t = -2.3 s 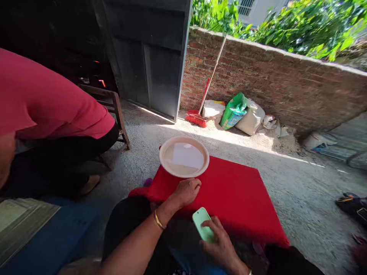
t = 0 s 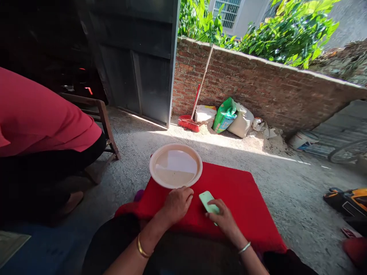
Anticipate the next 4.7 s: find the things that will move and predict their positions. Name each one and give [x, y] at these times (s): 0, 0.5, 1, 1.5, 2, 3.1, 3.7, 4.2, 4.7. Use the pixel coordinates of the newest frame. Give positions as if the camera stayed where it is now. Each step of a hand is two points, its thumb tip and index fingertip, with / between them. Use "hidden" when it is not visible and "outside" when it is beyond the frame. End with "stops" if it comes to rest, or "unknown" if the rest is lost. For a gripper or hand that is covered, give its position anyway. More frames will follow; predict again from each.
light green scrub brush: [209, 203] [212, 197] [214, 191] [213, 174] [236, 167] [206, 171] [209, 187] stops
left hand: [189, 198]/[193, 197] [193, 232]/[200, 215] [201, 237]/[205, 213] [197, 227]/[204, 216] [196, 220]/[205, 215] [199, 222]/[203, 216] [187, 228]/[201, 217] [185, 228]/[201, 215] [190, 232]/[203, 216]

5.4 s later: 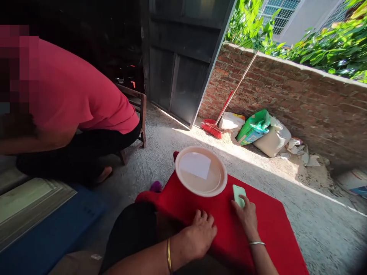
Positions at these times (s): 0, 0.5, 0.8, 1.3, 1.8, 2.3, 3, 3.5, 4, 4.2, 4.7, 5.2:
light green scrub brush: [239, 196] [271, 221] [207, 211] [251, 229] [230, 222] [215, 230] [215, 257] [268, 259] [286, 250] [230, 236] [279, 244] [280, 228]
left hand: [210, 238]/[214, 228] [219, 246]/[217, 245] [242, 274]/[235, 265] [188, 175]/[187, 167] [187, 177]/[188, 170] [185, 176]/[186, 170] [183, 175]/[180, 169] [204, 200]/[206, 192] [202, 197]/[206, 194] [201, 195]/[205, 192] [220, 238]/[225, 224] [208, 222]/[215, 212]
right hand: [233, 202]/[237, 197] [259, 217]/[263, 220] [209, 220]/[209, 214] [242, 230]/[247, 228] [222, 228]/[225, 222] [214, 248]/[214, 234] outside/[209, 256] [258, 267]/[259, 258] [273, 247]/[277, 249] [229, 248]/[226, 235] [267, 246]/[269, 243] [267, 230]/[270, 226]

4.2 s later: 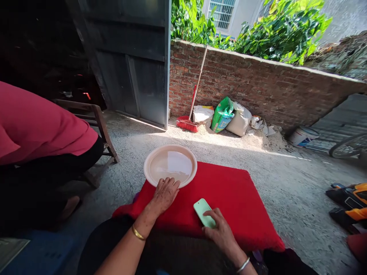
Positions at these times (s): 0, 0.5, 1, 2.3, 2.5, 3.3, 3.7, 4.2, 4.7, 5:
light green scrub brush: [204, 213] [244, 204] [243, 191] [230, 167] [197, 166] [241, 177] [199, 188] [213, 196] [257, 207] [192, 222]
left hand: [175, 188]/[180, 184] [200, 219]/[203, 205] [189, 210]/[194, 199] [192, 214]/[196, 201] [194, 215]/[196, 200] [197, 214]/[198, 199] [194, 212]/[196, 201] [194, 199]/[197, 195] [192, 194]/[195, 193] [190, 193]/[193, 193]
right hand: [207, 224]/[204, 214] [238, 209]/[241, 206] [238, 196]/[241, 192] [225, 169]/[228, 169] [193, 172]/[195, 168] [231, 176]/[236, 178] [200, 195]/[198, 191] [211, 206]/[214, 199] [250, 207]/[253, 209] [190, 230]/[189, 217]

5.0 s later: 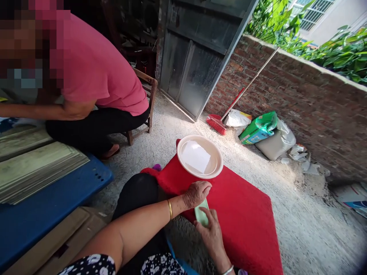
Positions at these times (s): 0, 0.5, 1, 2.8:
light green scrub brush: [202, 212] [229, 218] [256, 223] [206, 189]
left hand: [209, 187]/[212, 189] [210, 189]/[213, 191] [209, 187]/[212, 189] [203, 176]/[206, 177]

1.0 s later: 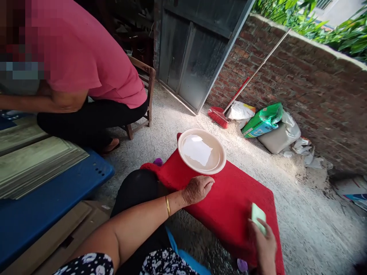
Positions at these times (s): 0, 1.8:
light green scrub brush: [259, 218] [208, 185]
left hand: [211, 183]/[214, 185] [205, 172]/[209, 174]
right hand: [251, 221]/[255, 221] [204, 193]/[206, 188]

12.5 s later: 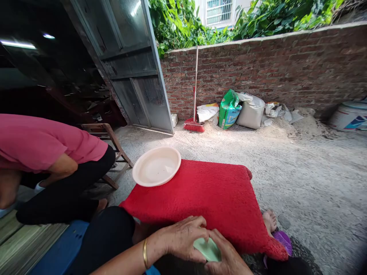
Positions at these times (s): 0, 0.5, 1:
light green scrub brush: [207, 248] [243, 207] [231, 197]
left hand: [207, 268]/[209, 244] [187, 213]/[192, 196] [188, 208]/[191, 193]
right hand: [206, 265]/[200, 236] [236, 212]/[242, 207] [226, 202]/[233, 196]

